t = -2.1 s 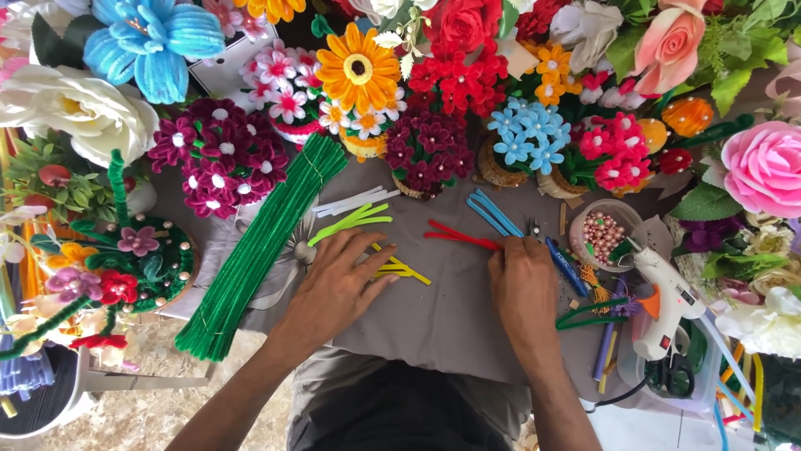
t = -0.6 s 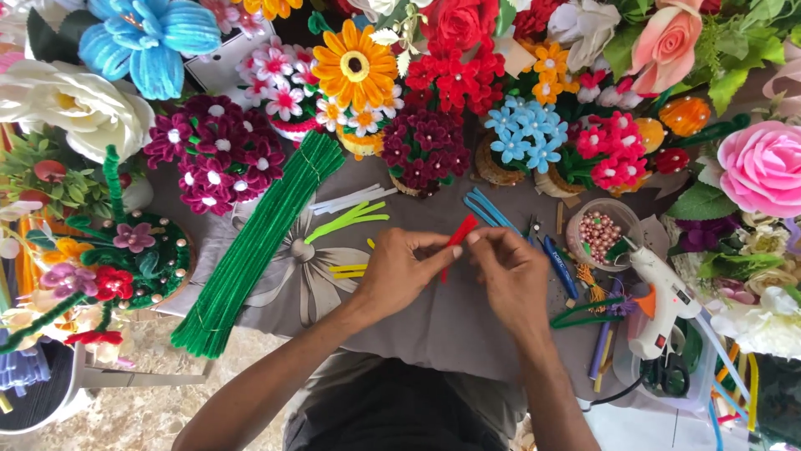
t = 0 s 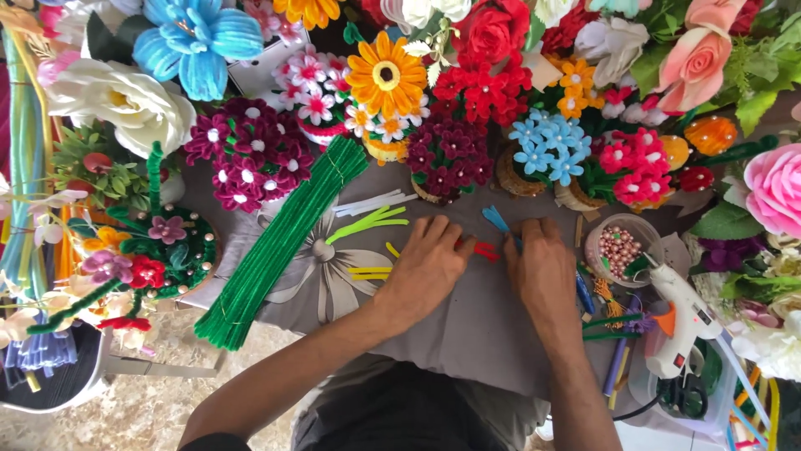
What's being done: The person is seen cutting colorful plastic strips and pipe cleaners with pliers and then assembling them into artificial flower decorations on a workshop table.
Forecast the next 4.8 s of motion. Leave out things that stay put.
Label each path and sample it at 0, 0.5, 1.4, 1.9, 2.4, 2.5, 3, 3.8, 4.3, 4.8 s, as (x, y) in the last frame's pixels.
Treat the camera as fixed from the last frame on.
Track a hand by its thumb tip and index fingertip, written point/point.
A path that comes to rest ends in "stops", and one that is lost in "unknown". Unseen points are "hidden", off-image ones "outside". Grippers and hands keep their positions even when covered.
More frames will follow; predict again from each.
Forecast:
bunch of short red pipe cleaners: (477, 249) (472, 256) (455, 257) stops
bunch of short blue pipe cleaners: (502, 225) (492, 230) (471, 238) stops
left hand: (461, 251)/(471, 242) (455, 258)/(463, 247) (307, 329)/(323, 336) (301, 321)/(305, 333) outside/(21, 449) outside outside outside outside outside
right hand: (511, 238)/(517, 236) (501, 240)/(505, 233) (449, 384)/(467, 333) (463, 379)/(492, 329) (354, 408)/(367, 412) (346, 406)/(369, 406) (341, 403)/(366, 406) (348, 397)/(371, 400) stops

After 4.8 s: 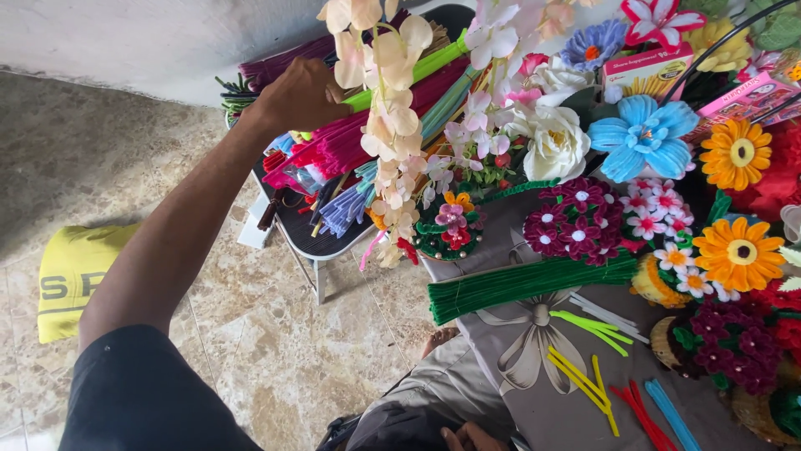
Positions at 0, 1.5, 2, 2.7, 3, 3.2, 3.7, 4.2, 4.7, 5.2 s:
long magenta pipe cleaner: hidden hidden hidden hidden hidden hidden (284, 171) (301, 166) (296, 160) (298, 171)
left hand: (352, 108)/(343, 103) (396, 126)/(388, 120) (346, 81)/(338, 103) (360, 100)/(368, 76) (352, 110)/(350, 112) (338, 116)/(328, 126) (328, 117)/(331, 118) (293, 168)/(292, 162) (282, 167)/(288, 166) (283, 177)/(293, 179)
right hand: (445, 427)/(462, 450) (442, 428)/(459, 448) (448, 429)/outside (438, 431)/outside (439, 431)/(458, 450) (439, 430)/(457, 450) (440, 430)/outside (429, 422)/(450, 437) (308, 194)/(301, 134) (308, 188)/(303, 143)

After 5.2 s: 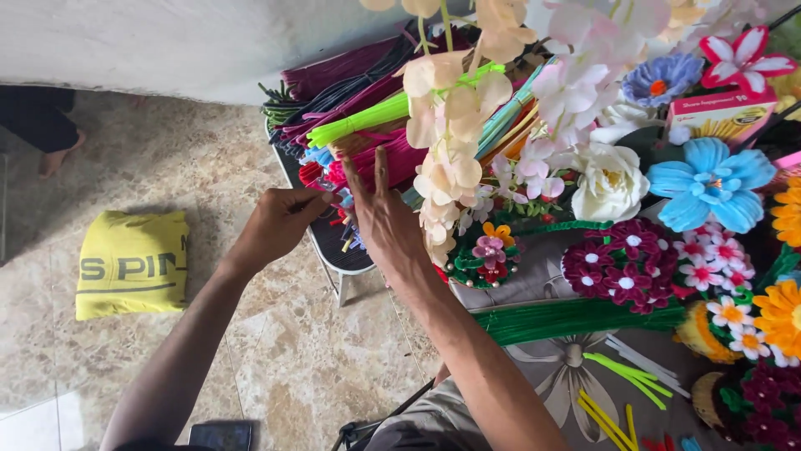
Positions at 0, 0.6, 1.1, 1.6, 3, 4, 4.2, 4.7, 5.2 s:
long magenta pipe cleaner: (340, 188) (333, 189) (332, 197) (332, 193) (326, 186) (285, 195) (275, 197) (175, 275) (402, 438)
left hand: (327, 197)/(337, 199) (312, 199)/(315, 206) (296, 218)/(302, 224) (296, 216)/(303, 224) (314, 199)/(318, 195) (226, 204)/(248, 201) (203, 210)/(239, 204) (10, 269)/(66, 263) (410, 448)/(413, 440)
right hand: (349, 206)/(348, 161) (352, 205)/(350, 167) (353, 208)/(350, 167) (356, 209)/(352, 168) (350, 193)/(357, 160) (357, 206)/(356, 163) (358, 207)/(358, 163) (362, 206)/(360, 159) (433, 417)/(395, 432)

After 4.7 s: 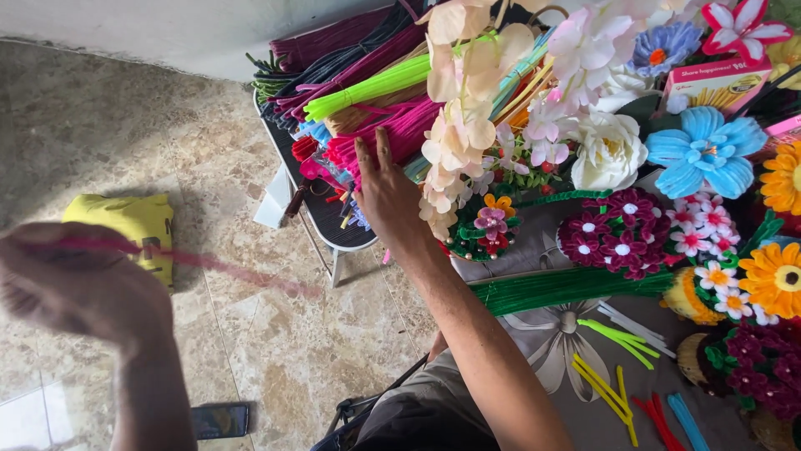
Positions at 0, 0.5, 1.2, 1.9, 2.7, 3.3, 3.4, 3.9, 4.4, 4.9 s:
long magenta pipe cleaner: (175, 257) (441, 409) outside outside outside outside outside outside outside outside
left hand: (4, 249)/(63, 243) (435, 410)/(434, 405) outside outside outside outside outside outside outside outside
right hand: (361, 185)/(358, 137) (451, 382)/(411, 400) outside outside outside outside outside outside outside outside

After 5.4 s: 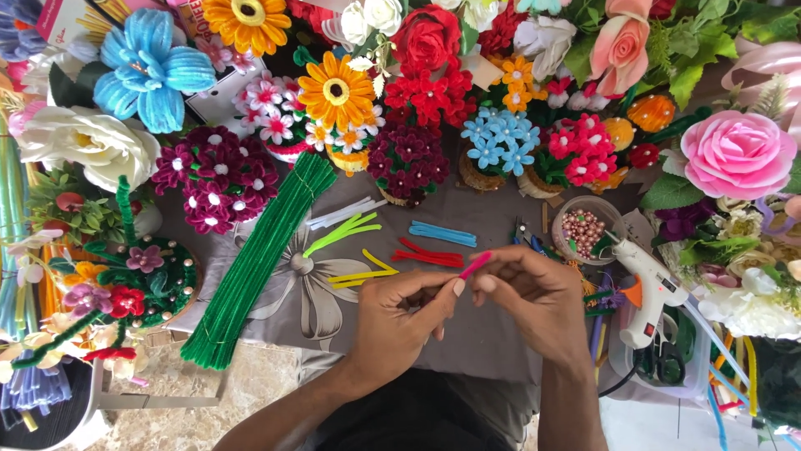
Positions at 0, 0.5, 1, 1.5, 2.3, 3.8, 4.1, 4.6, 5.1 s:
long magenta pipe cleaner: (459, 278) (418, 286) (400, 254) (400, 265) (442, 294) (487, 259) stops
left hand: (459, 288)/(468, 289) (440, 266)/(447, 273) (405, 222)/(419, 237) (380, 219)/(394, 240) (449, 289)/(429, 314) (476, 280)/(489, 268) stops
right hand: (482, 278)/(474, 262) (497, 254)/(495, 250) (457, 281)/(452, 286) (423, 294)/(418, 287) (465, 294)/(455, 291) (495, 248)/(485, 248) (496, 247)/(486, 249) (503, 245)/(492, 244) (482, 265)/(476, 265)

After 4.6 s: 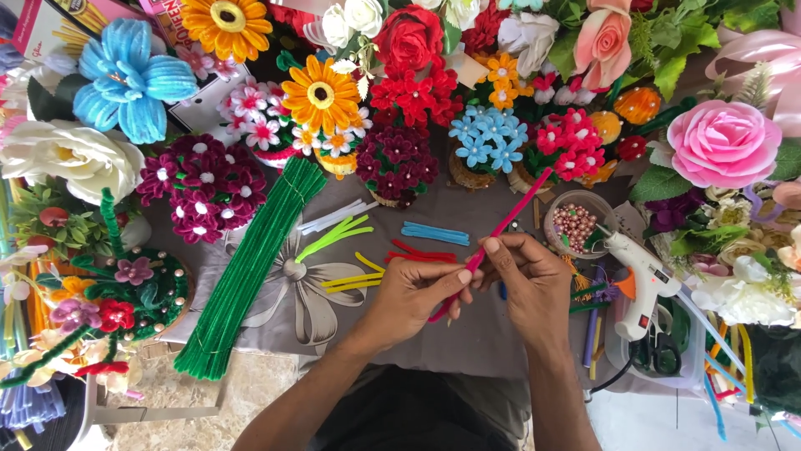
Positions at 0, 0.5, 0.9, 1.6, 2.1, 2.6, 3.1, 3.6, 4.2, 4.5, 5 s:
long magenta pipe cleaner: (479, 257) (482, 253) (502, 243) (508, 243) (507, 244) (490, 263) (468, 252) (478, 258) (481, 260) stops
left hand: (468, 277)/(480, 265) (466, 272)/(477, 260) (446, 256)/(471, 273) (438, 268)/(449, 273) (434, 284)/(445, 282) (468, 280)/(480, 281) (471, 266)/(468, 260) (480, 273)/(479, 270) (479, 275)/(480, 269) (479, 275)/(479, 270) (486, 275)/(483, 272)
right hand: (493, 242)/(482, 241) (473, 262)/(468, 263) (500, 245)/(494, 250) (504, 241)/(497, 244) (502, 246)/(495, 248) (481, 268)/(474, 275) (481, 262)/(475, 257) (482, 259)/(478, 264) (491, 255)/(486, 258) (493, 256)/(490, 259) (484, 263)/(480, 262)

